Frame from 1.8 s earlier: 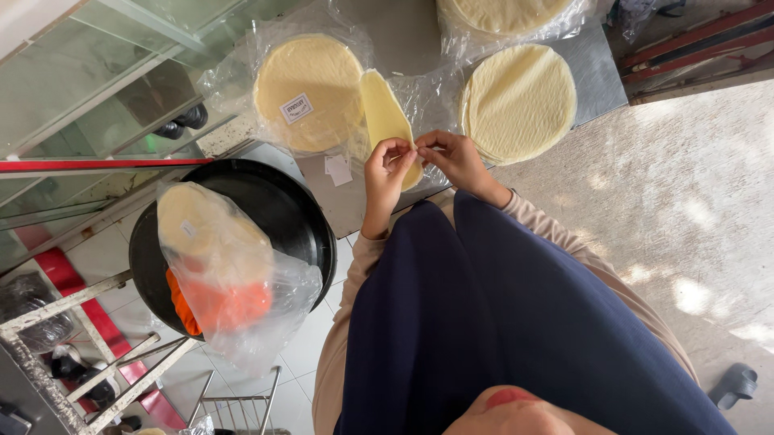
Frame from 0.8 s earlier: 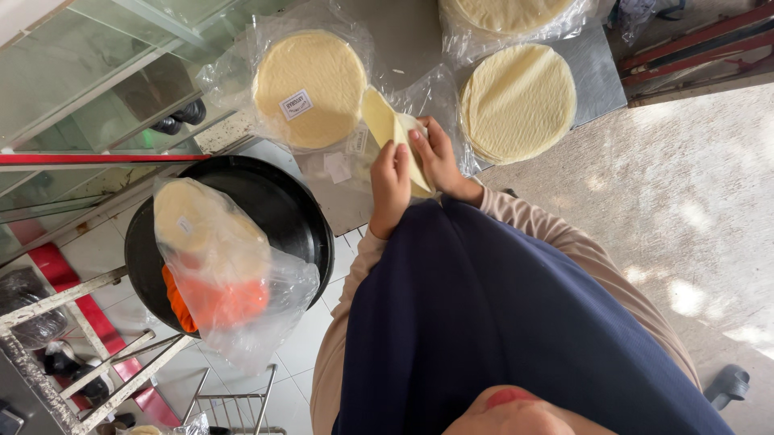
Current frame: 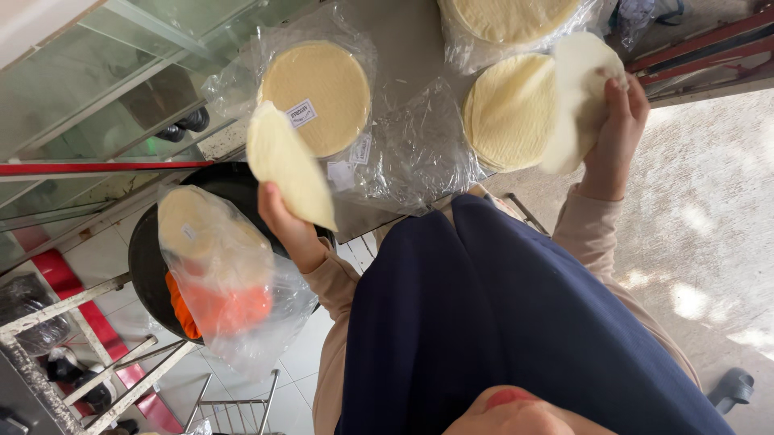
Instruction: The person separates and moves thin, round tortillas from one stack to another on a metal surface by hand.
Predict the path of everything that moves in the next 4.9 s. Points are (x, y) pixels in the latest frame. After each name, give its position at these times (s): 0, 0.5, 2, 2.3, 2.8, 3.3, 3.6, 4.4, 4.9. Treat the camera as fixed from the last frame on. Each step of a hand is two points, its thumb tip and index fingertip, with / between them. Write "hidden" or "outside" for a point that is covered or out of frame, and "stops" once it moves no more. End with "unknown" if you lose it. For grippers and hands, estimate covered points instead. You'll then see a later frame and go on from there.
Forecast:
thin round tortilla: (578, 101) (528, 100) (534, 96) (534, 96) (534, 96) (534, 96) (534, 96) hidden hidden
thin round tortilla: hidden hidden (416, 129) (424, 135) (425, 131) (456, 130) (531, 120) (524, 103) (525, 105)
thin round tortilla: (288, 167) (366, 146) (401, 132) (398, 134) (395, 134) (354, 147) (345, 172) (376, 138) (385, 141)
left hand: (266, 186)/(278, 165) (350, 165)/(352, 167) (414, 160)/(414, 154) (391, 152)/(389, 148) (407, 144)/(409, 137) (302, 159)/(307, 151) (276, 166)/(285, 157) (394, 152)/(390, 147) (410, 150)/(405, 151)
right hand: (612, 81)/(599, 80) (483, 103)/(486, 90) (419, 160)/(420, 159) (437, 143)/(434, 144) (434, 138)/(432, 142) (507, 101)/(491, 100) (589, 94)/(572, 86) (479, 115)/(484, 94) (444, 146)/(443, 131)

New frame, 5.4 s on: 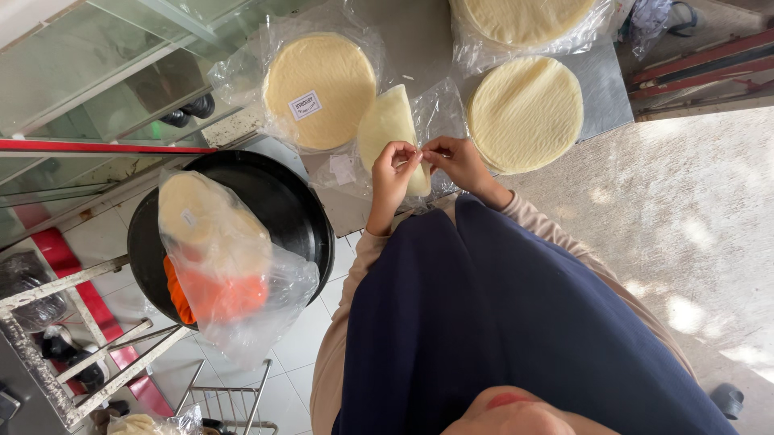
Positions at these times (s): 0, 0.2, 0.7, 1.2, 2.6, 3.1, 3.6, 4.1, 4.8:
thin round tortilla: hidden (418, 151) (423, 150) (460, 148) (589, 85) (589, 85) hidden hidden hidden
thin round tortilla: (389, 135) (387, 133) (395, 136) (385, 155) (467, 161) (514, 133) (530, 115) (538, 108) (551, 99)
left hand: (420, 155)/(414, 151) (414, 154)/(409, 145) (401, 143)/(412, 149) (335, 149)/(355, 137) (458, 152)/(475, 128) (490, 104)/(488, 98) (494, 88)/(491, 76) (501, 96)/(491, 84) (516, 82)/(515, 77)
right hand: (425, 154)/(422, 153) (430, 148)/(426, 149) (425, 143)/(420, 144) (499, 114)/(485, 115) (529, 123)/(514, 90) (555, 120)/(557, 106) (572, 100)/(584, 78) (575, 95)/(590, 73) (591, 79)/(598, 71)

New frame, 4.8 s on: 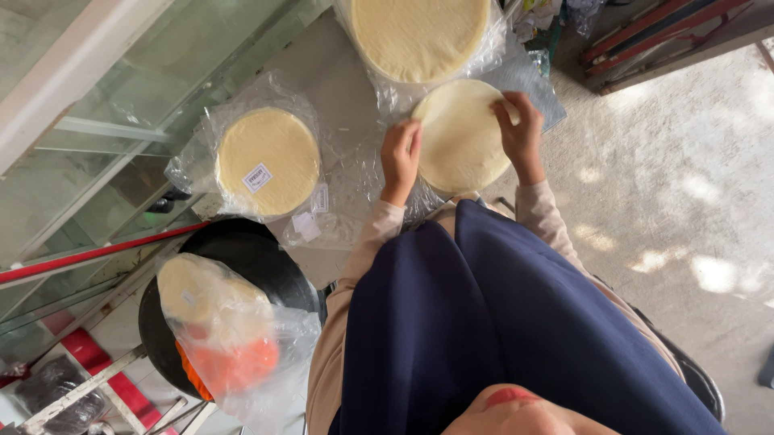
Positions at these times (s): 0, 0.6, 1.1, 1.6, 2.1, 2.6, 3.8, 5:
small stack of tortillas: (462, 135) (462, 135) (469, 133) (470, 132) (468, 135) (469, 136) (435, 166) (369, 164)
left hand: (422, 131)/(419, 127) (445, 164)/(442, 160) (427, 125)/(418, 129) (435, 132)/(419, 131) (432, 131)/(423, 132) (448, 134)/(433, 130) (363, 166)/(361, 150) (437, 215)/(440, 213)
right hand: (495, 107)/(499, 99) (519, 131)/(518, 126) (492, 82)/(496, 75) (481, 109)/(500, 88) (495, 111)/(507, 110) (481, 121)/(473, 108) (443, 184)/(429, 168) (369, 178)/(352, 163)

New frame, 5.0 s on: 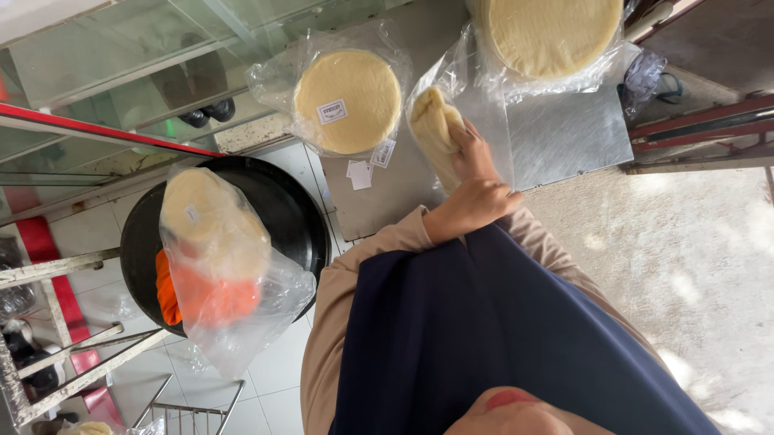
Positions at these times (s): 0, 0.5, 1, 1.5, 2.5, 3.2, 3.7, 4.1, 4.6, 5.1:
small stack of tortillas: (440, 137) (424, 137) (430, 138) (427, 141) (430, 141) (415, 138) (404, 144) (392, 149) (407, 125) (423, 96)
clear plastic bag: (462, 121) (428, 114) (393, 122) (387, 132) (396, 135) (405, 146) (402, 140) (396, 137) (429, 113) (442, 108)
left hand: (512, 197)/(516, 195) (386, 91)/(386, 82) (313, 101)/(311, 105) (310, 103)/(306, 103) (318, 111)/(319, 116) (448, 175)/(444, 130) (473, 155)/(485, 137) (472, 143)/(476, 133) (497, 202)/(491, 152) (450, 185)/(463, 171)
right hand: (453, 143)/(443, 122) (443, 159)/(434, 131) (455, 149)/(444, 123) (447, 152)/(436, 129) (454, 148)/(440, 125) (432, 158)/(426, 135) (446, 138)/(455, 134) (426, 155)/(412, 143) (423, 151)/(420, 126) (428, 111)/(431, 80)

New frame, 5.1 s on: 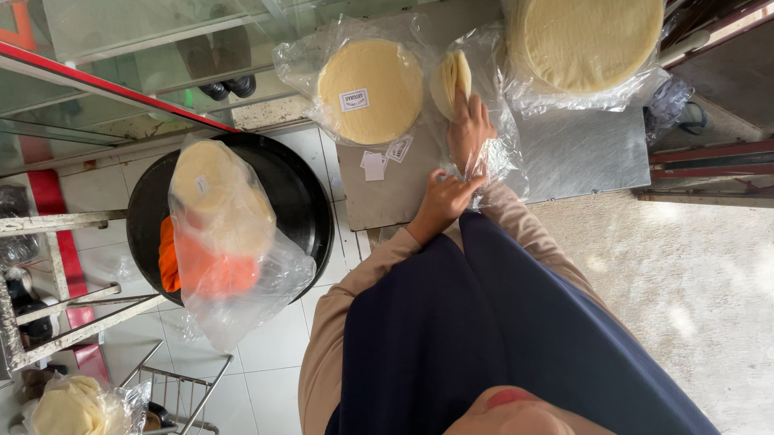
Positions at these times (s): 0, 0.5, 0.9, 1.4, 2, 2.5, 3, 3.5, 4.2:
small stack of tortillas: (452, 97) (452, 106) (453, 108) (464, 116) (461, 110) (461, 104) (469, 112) (457, 143) (455, 147)
clear plastic bag: (469, 111) (469, 114) (463, 115) (469, 125) (465, 122) (463, 123) (476, 107) (459, 156) (459, 165)
left hand: (469, 189)/(484, 176) (462, 184)/(467, 169) (462, 182)/(467, 171) (463, 190)/(466, 180) (435, 195)/(419, 190) (427, 182)/(417, 183) (416, 85)/(419, 80) (444, 247)/(443, 238) (421, 143)/(397, 135)
right hand: (455, 112)/(462, 82) (446, 121)/(457, 81) (485, 112)/(478, 83) (438, 151)/(439, 119) (453, 161)/(460, 131) (477, 204)/(493, 168) (531, 113)/(528, 106) (498, 219)/(487, 209) (485, 196)/(478, 189)

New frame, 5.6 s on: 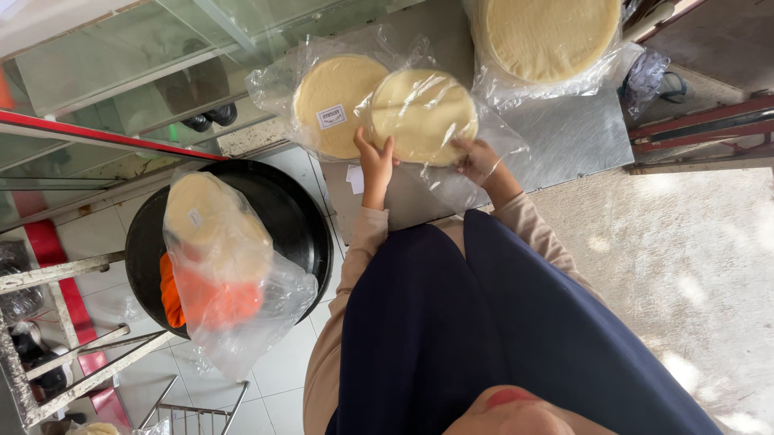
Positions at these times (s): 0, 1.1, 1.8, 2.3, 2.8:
small stack of tortillas: (422, 117) (422, 114) (430, 118) (431, 139) (437, 140)
left hand: (390, 138)/(363, 126) (467, 197)/(465, 163) (447, 207)/(447, 193) (392, 177)/(393, 179) (389, 198)/(407, 181)
right hand: (457, 140)/(453, 142) (397, 154)/(390, 119) (538, 154)/(548, 132) (488, 141)/(494, 151) (496, 176)/(474, 162)

